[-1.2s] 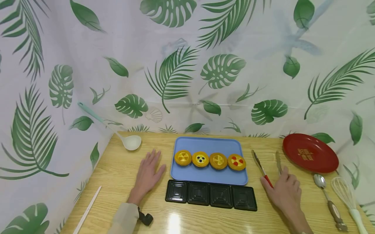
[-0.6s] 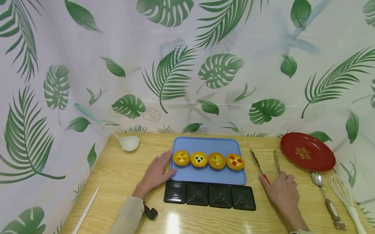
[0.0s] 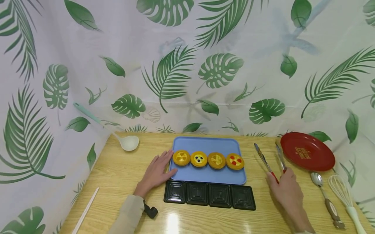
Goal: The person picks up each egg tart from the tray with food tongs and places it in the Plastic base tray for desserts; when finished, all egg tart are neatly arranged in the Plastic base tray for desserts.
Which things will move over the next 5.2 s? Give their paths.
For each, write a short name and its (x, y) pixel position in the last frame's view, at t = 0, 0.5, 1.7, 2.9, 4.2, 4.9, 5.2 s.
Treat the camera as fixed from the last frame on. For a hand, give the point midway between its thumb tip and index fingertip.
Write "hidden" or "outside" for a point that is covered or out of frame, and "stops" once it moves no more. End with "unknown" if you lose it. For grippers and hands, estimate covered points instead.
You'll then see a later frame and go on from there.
metal food tongs with red handles: (274, 165) (269, 167) (253, 173) (253, 174) (234, 175) (199, 194) (198, 196)
egg tart with red berries: (235, 161) (235, 161) (235, 161) (236, 161) (215, 162) (178, 187) (176, 188)
right hand: (275, 168) (270, 170) (254, 175) (254, 173) (238, 174) (206, 190) (203, 191)

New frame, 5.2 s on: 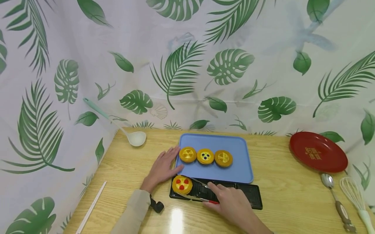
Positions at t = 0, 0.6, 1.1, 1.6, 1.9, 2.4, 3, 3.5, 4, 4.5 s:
metal food tongs with red handles: (204, 193) (203, 193) (207, 190) (223, 175) (235, 167) (241, 168) (241, 167) (242, 167) (243, 167) (246, 165)
right hand: (209, 188) (209, 189) (212, 186) (228, 174) (240, 169) (245, 169) (245, 170) (245, 167) (247, 165) (249, 164)

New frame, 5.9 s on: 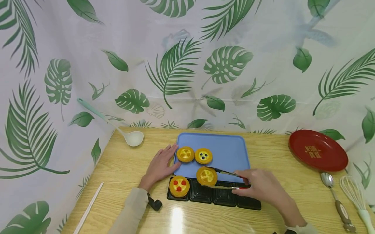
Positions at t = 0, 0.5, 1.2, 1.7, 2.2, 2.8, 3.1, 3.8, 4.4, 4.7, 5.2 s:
metal food tongs with red handles: (231, 181) (225, 189) (225, 190) (224, 189) (228, 183) (233, 174) (234, 168) (224, 164) stops
egg tart with pale yellow-green fruit slices: (207, 176) (201, 187) (202, 188) (202, 188) (202, 185) (202, 189) stops
right hand: (235, 178) (230, 184) (229, 185) (228, 185) (232, 180) (234, 174) (237, 170) (228, 163) stops

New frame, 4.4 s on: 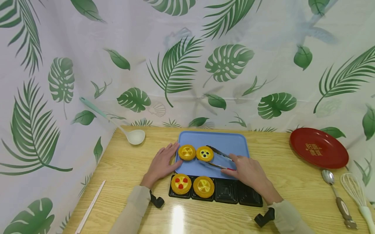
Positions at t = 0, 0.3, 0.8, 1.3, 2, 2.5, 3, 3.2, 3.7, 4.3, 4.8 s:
metal food tongs with red handles: (224, 162) (224, 162) (224, 162) (228, 160) (243, 170) (253, 181) (254, 197) (252, 197) (252, 197) (251, 199) (250, 196)
egg tart with blueberries: (204, 154) (204, 154) (206, 154) (209, 152) (221, 160) (229, 171) (228, 188) stops
right hand: (228, 161) (228, 160) (229, 160) (233, 159) (248, 169) (256, 180) (256, 194) (254, 195) (254, 197) (253, 197) (252, 194)

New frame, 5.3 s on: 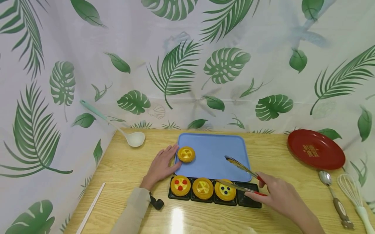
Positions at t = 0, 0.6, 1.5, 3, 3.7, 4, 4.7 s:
metal food tongs with red handles: (248, 182) (230, 166) (207, 155) (208, 154) (221, 152) (235, 156) (255, 172)
egg tart with orange-yellow fruit cubes: (186, 154) (186, 154) (186, 154) (190, 151) (202, 148) (214, 149) (233, 162)
right hand: (252, 184) (235, 169) (212, 155) (213, 154) (226, 155) (237, 159) (256, 172)

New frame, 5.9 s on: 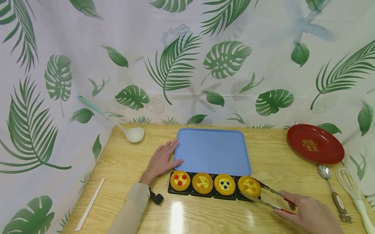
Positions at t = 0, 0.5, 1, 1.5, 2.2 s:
metal food tongs with red handles: (273, 198) (272, 198) (273, 199) (272, 198) (274, 176)
right hand: (273, 198) (272, 196) (273, 197) (274, 200) (274, 179)

